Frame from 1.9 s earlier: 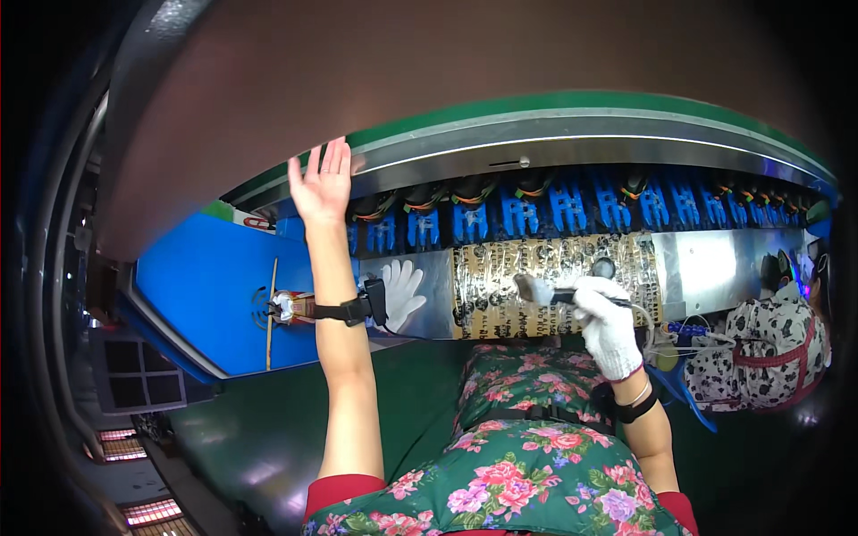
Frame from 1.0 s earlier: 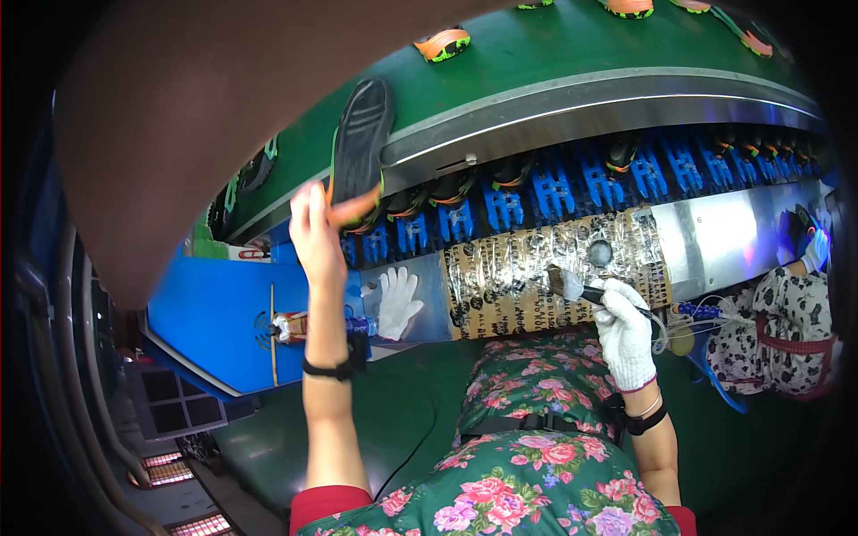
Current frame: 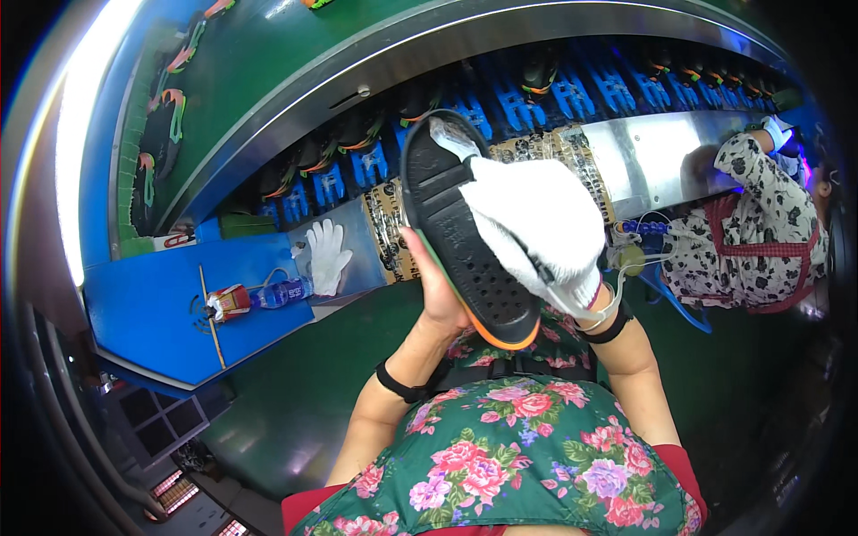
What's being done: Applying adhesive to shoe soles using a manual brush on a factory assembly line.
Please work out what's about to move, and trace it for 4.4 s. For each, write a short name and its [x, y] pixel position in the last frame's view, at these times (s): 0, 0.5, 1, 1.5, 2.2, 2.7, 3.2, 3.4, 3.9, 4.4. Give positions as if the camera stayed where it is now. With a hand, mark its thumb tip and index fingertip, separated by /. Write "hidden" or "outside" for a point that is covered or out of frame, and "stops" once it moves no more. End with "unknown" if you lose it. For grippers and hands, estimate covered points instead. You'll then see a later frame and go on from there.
glue brush with black handle and feed tube: [493, 190] [460, 249] [476, 230] [488, 265] [484, 276] [495, 283] [496, 282] [498, 281] [493, 267] [513, 284]
black shoe sole with orange and green trim: [464, 230] [447, 224] [434, 222] [434, 217] [407, 203] [395, 197] [393, 189] [388, 182] [400, 173] [411, 177]
left hand: [401, 229]/[468, 196] [382, 235]/[462, 212] [372, 232]/[451, 206] [364, 220]/[467, 209] [347, 215]/[458, 204] [337, 216]/[437, 196] [341, 220]/[441, 194] [332, 215]/[439, 184] [322, 215]/[450, 168] [326, 206]/[447, 160]
right hand: [492, 236]/[483, 203] [481, 269]/[466, 239] [482, 265]/[469, 241] [495, 286]/[485, 266] [488, 303]/[482, 289] [496, 298]/[496, 282] [500, 293]/[501, 280] [501, 290]/[502, 280] [503, 283]/[500, 265] [518, 290]/[514, 274]

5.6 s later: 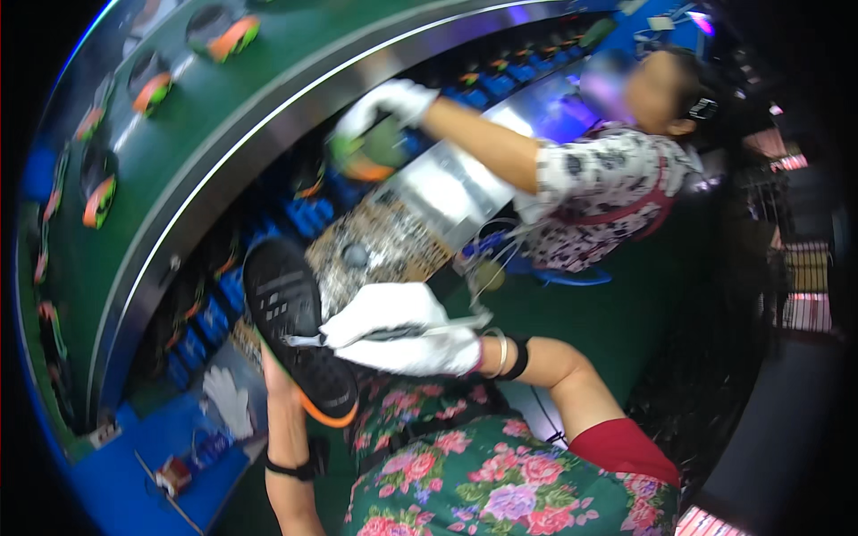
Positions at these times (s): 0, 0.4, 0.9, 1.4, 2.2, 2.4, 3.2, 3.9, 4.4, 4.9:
glue brush with black handle and feed tube: [355, 336] [362, 356] [313, 348] [283, 334] [307, 379] [316, 406] [336, 399] [339, 410] [325, 264] [379, 323]
black shoe sole with orange and green trim: [298, 328] [307, 334] [289, 346] [287, 343] [233, 342] [224, 337] [239, 318] [281, 305] [309, 324] [214, 373]
left hand: [253, 321]/[294, 297] [286, 351]/[302, 325] [253, 367]/[301, 315] [258, 364]/[296, 320] [214, 365]/[250, 298] [206, 361]/[237, 295] [205, 356]/[248, 286] [230, 325]/[280, 291] [272, 337]/[318, 310] [196, 402]/[224, 356]
right hand: [350, 352]/[344, 341] [356, 371]/[349, 365] [327, 361]/[307, 354] [309, 369]/[278, 353] [321, 393]/[305, 380] [331, 418]/[306, 409] [351, 416]/[324, 417] [358, 423]/[338, 425] [329, 280]/[306, 265] [404, 318]/[396, 302]

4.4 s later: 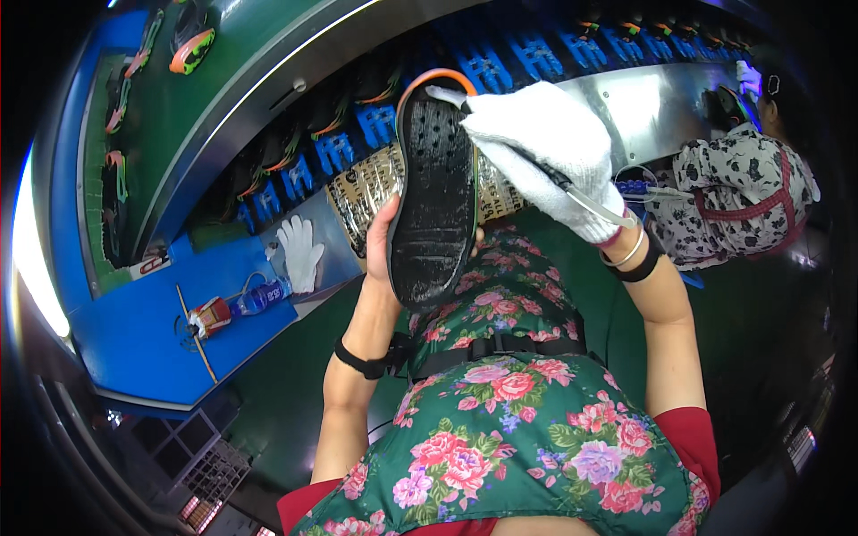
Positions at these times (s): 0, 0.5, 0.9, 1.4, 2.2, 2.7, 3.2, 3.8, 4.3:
glue brush with black handle and feed tube: [499, 129] [534, 217] [492, 209] [442, 212] [454, 214] [455, 217] [449, 215] [459, 218] [467, 208]
black shoe sole with orange and green trim: [434, 192] [308, 214] [224, 249] [147, 191] [153, 149] hidden hidden hidden hidden
left hand: [387, 193]/[449, 180] [273, 243]/[329, 197] [202, 302]/[238, 225] [125, 206]/[150, 155] [152, 101]/[152, 98] [145, 118]/[153, 108] [157, 155]/[158, 138] [146, 121]/[145, 117] [183, 92]/[185, 90]
right hand: [494, 148]/[479, 121] [563, 223]/[562, 202] [515, 207]/[504, 189] [460, 209]/[454, 195] [470, 217]/[467, 204] [470, 220]/[468, 207] [460, 214]/[457, 200] [473, 218]/[469, 203] [485, 207]/[479, 191]

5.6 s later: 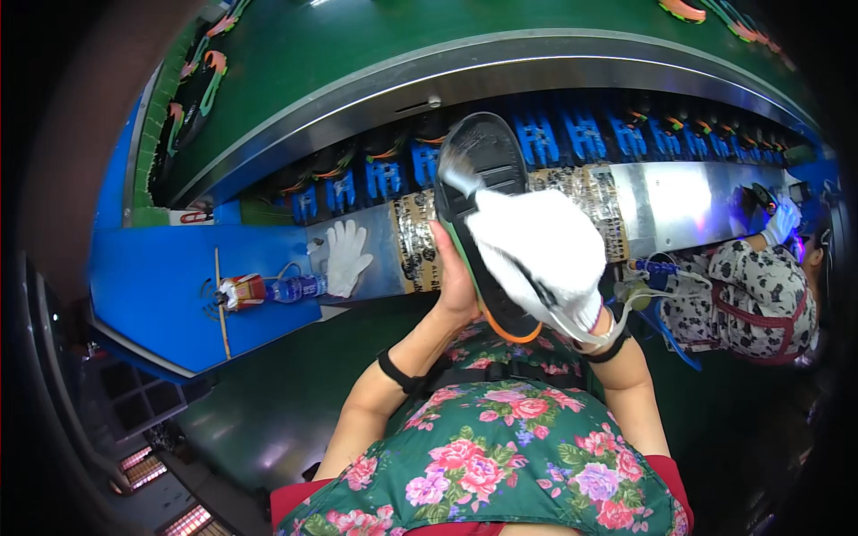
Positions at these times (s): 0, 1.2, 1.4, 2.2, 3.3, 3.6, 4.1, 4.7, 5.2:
glue brush with black handle and feed tube: [499, 218] [508, 234] [511, 243] [516, 246] [517, 286] [528, 281] [534, 278] [520, 278] [553, 270]
black shoe sole with orange and green trim: [483, 225] [453, 206] [453, 210] [456, 216] [436, 190] [426, 184] [424, 178] [436, 171] [445, 178]
left hand: [426, 221]/[497, 203] [416, 210]/[481, 197] [412, 217]/[477, 200] [396, 218]/[481, 204] [354, 213]/[470, 179] [344, 217]/[456, 165] [369, 213]/[476, 184] [358, 211]/[491, 178] [362, 217]/[494, 175]
right hand: [496, 243]/[488, 226] [500, 269]/[495, 241] [519, 282]/[515, 253] [509, 279]/[503, 258] [519, 300]/[519, 284] [525, 297]/[529, 283] [530, 290]/[535, 278] [525, 298]/[529, 283] [564, 285]/[563, 261]

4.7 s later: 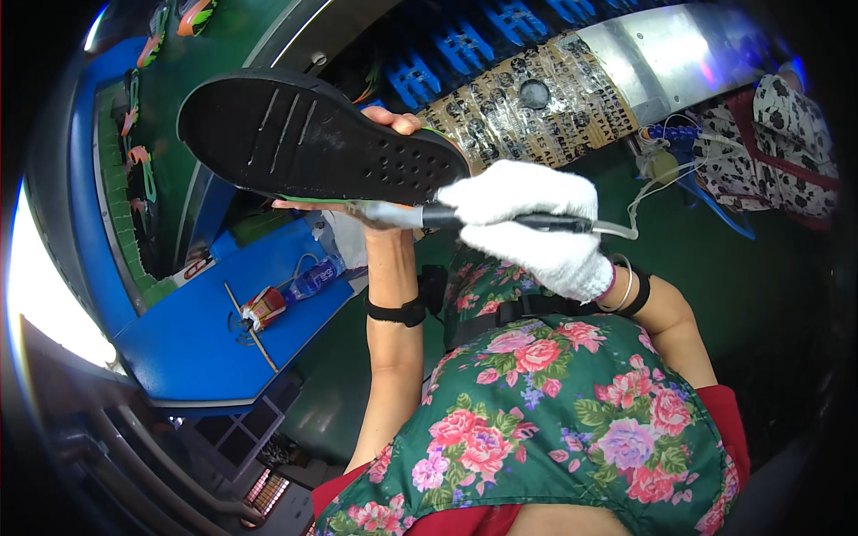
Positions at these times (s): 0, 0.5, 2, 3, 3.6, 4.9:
glue brush with black handle and feed tube: [459, 217] [504, 190] [514, 249] [584, 159] [491, 107] [513, 184]
black shoe sole with orange and green trim: [322, 145] [341, 142] [456, 153] [458, 139] [457, 131] [384, 99]
left hand: [277, 221]/[382, 117] [288, 220]/[388, 111] [375, 125]/[477, 131] [404, 148]/[485, 110] [413, 150]/[482, 113] [341, 131]/[415, 47]
right hand: [475, 237]/[470, 220] [525, 203]/[513, 173] [515, 263]/[501, 256] [573, 187]/[577, 152] [520, 153]/[483, 107] [522, 217]/[509, 203]

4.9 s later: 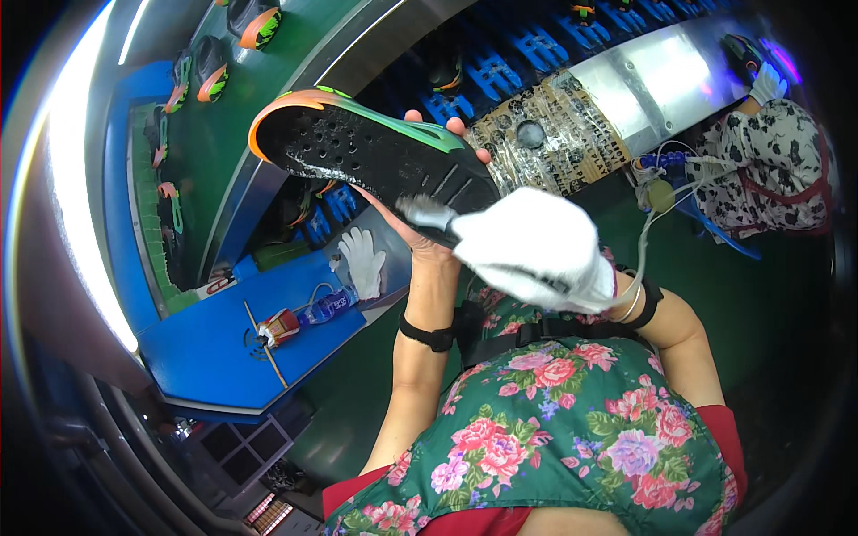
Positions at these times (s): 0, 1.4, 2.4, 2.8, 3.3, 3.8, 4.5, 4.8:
glue brush with black handle and feed tube: [476, 234] [455, 251] [490, 198] [517, 189] [511, 185] [473, 183] [465, 185] [456, 193]
black shoe sole with orange and green trim: hidden hidden hidden hidden [323, 205] [452, 192] [461, 164] [434, 162]
left hand: [344, 187]/[402, 114] [339, 176]/[415, 139] [177, 217]/[187, 175] [213, 92]/[202, 98] [328, 216]/[337, 193] [397, 210]/[445, 170] [393, 195]/[461, 139] [398, 197]/[440, 146]
right hand: [487, 261]/[469, 251] [465, 266]/[454, 252] [510, 197]/[501, 181] [538, 187]/[530, 169] [534, 178]/[520, 158] [491, 199]/[478, 185] [498, 212]/[473, 189] [482, 220]/[454, 200]

